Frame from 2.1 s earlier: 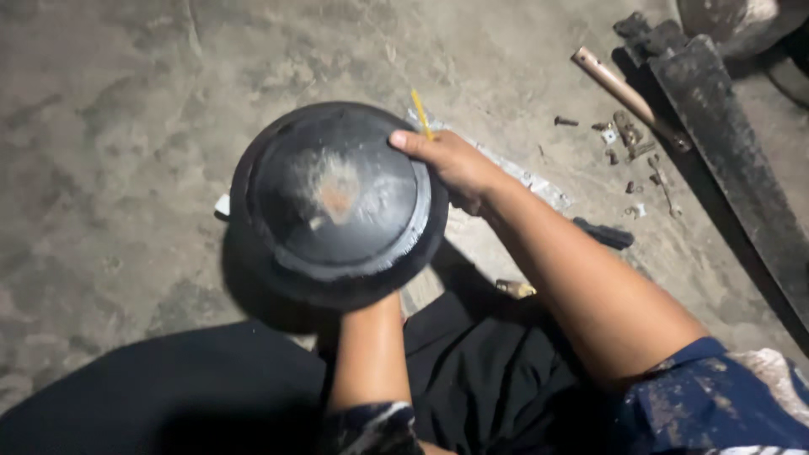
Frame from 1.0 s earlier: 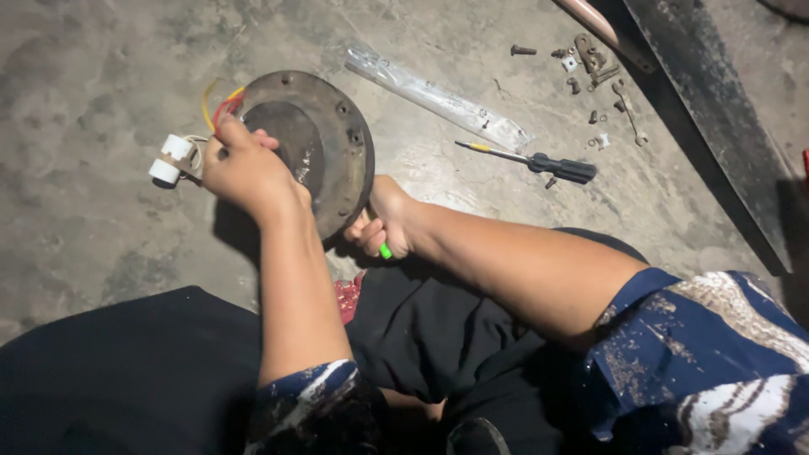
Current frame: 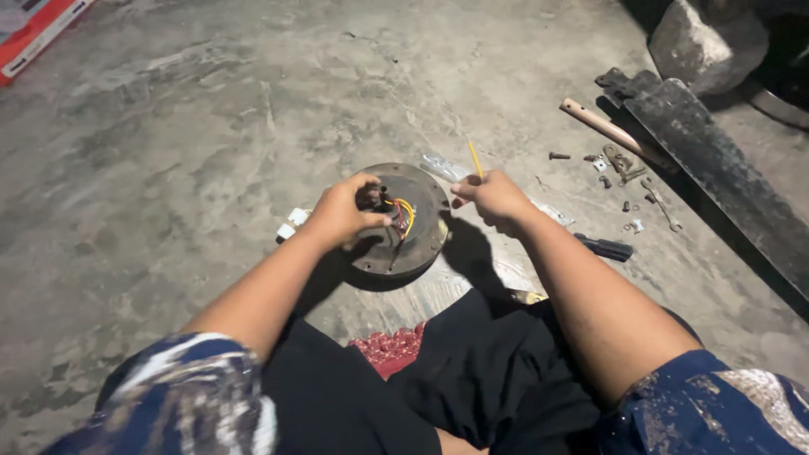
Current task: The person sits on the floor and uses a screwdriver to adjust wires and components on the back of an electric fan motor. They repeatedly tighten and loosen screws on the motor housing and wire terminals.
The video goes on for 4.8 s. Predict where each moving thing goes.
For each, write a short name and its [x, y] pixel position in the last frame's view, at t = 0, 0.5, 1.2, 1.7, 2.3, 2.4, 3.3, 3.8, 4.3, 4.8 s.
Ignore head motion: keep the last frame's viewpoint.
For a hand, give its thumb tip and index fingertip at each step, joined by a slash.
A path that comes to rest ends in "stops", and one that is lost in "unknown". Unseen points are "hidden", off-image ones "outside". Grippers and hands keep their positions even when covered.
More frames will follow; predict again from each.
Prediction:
yellow-shaft screwdriver with green handle: [483, 177] [423, 209] [489, 184] [486, 174] [495, 175] [478, 185] [454, 188] [451, 186] [464, 170] [445, 183]
white capacitor with terminal block and wires: [292, 225] [292, 225] [294, 228] [288, 210] [334, 210] [343, 216] [372, 200] [371, 201] [382, 194] [357, 187]
left hand: [391, 225]/[382, 183] [381, 218]/[389, 194] [287, 249]/[289, 222] [299, 231]/[285, 192] [342, 189]/[337, 177] [349, 201]/[348, 180] [379, 223]/[376, 175] [367, 185]/[387, 199] [387, 206]/[397, 191] [374, 200]/[360, 189]
right hand: [455, 186]/[455, 197] [406, 221]/[408, 228] [460, 210]/[468, 223] [472, 197]/[470, 195] [473, 201]/[476, 196] [458, 212]/[452, 189] [440, 213]/[443, 211] [414, 198]/[406, 197] [430, 174]/[421, 174] [402, 200]/[398, 185]

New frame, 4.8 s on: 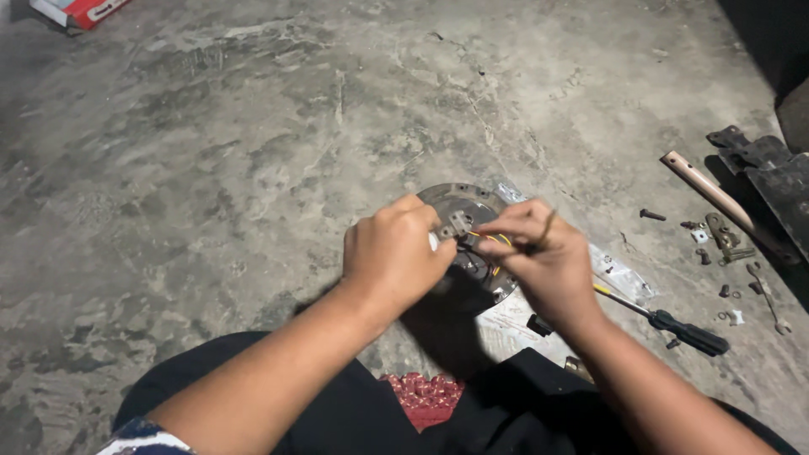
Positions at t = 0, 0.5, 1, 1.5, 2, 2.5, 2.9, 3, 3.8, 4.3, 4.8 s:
yellow-shaft screwdriver with green handle: [541, 240] [494, 233] [543, 228] [516, 262] [508, 263] [509, 265] [505, 275] [492, 285] [483, 278] stops
white capacitor with terminal block and wires: [445, 235] [438, 234] [432, 234] [447, 220] [447, 225] [447, 232] [446, 238] [446, 238] [422, 262] [432, 259] [429, 251]
left hand: [450, 242]/[436, 226] [436, 249]/[433, 243] [453, 240]/[443, 217] [429, 235]/[444, 208] [436, 240]/[446, 216] [435, 240]/[449, 221] [429, 244]/[451, 231] [423, 240]/[451, 232] [415, 269]/[425, 253] [423, 263]/[429, 247] [419, 258]/[426, 240]
right hand: [482, 248]/[483, 231] [475, 235]/[476, 233] [513, 223]/[509, 215] [530, 277]/[512, 252] [515, 275]/[503, 254] [519, 276]/[507, 263] [516, 284]/[499, 271] [508, 299]/[491, 289] [495, 288]/[485, 273] [497, 290]/[479, 275] [509, 290]/[476, 261]

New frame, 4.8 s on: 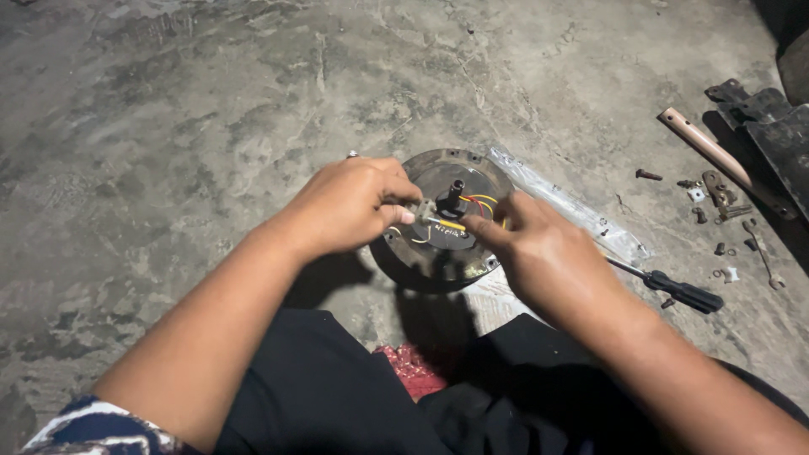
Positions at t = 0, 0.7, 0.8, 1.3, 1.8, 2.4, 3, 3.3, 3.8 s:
yellow-shaft screwdriver with green handle: [480, 233] [511, 235] [513, 235] [517, 234] [516, 241] [503, 254] [486, 250] [493, 241] [524, 247]
white capacitor with terminal block and wires: [418, 211] [422, 204] [423, 206] [428, 218] [427, 226] [421, 239] [406, 230] [407, 223] [421, 235]
left hand: [408, 218]/[416, 199] [410, 214]/[427, 196] [411, 215]/[426, 198] [413, 223]/[434, 207] [415, 233]/[433, 217] [411, 246]/[424, 226] [395, 238]/[405, 219] [396, 231]/[413, 216] [407, 240]/[427, 227]
right hand: [504, 247]/[468, 218] [521, 256]/[509, 231] [517, 253]/[510, 228] [523, 253]/[519, 228] [530, 260]/[515, 233] [521, 273]/[503, 251] [503, 258]/[489, 247] [508, 256]/[495, 237] [533, 263]/[531, 247]

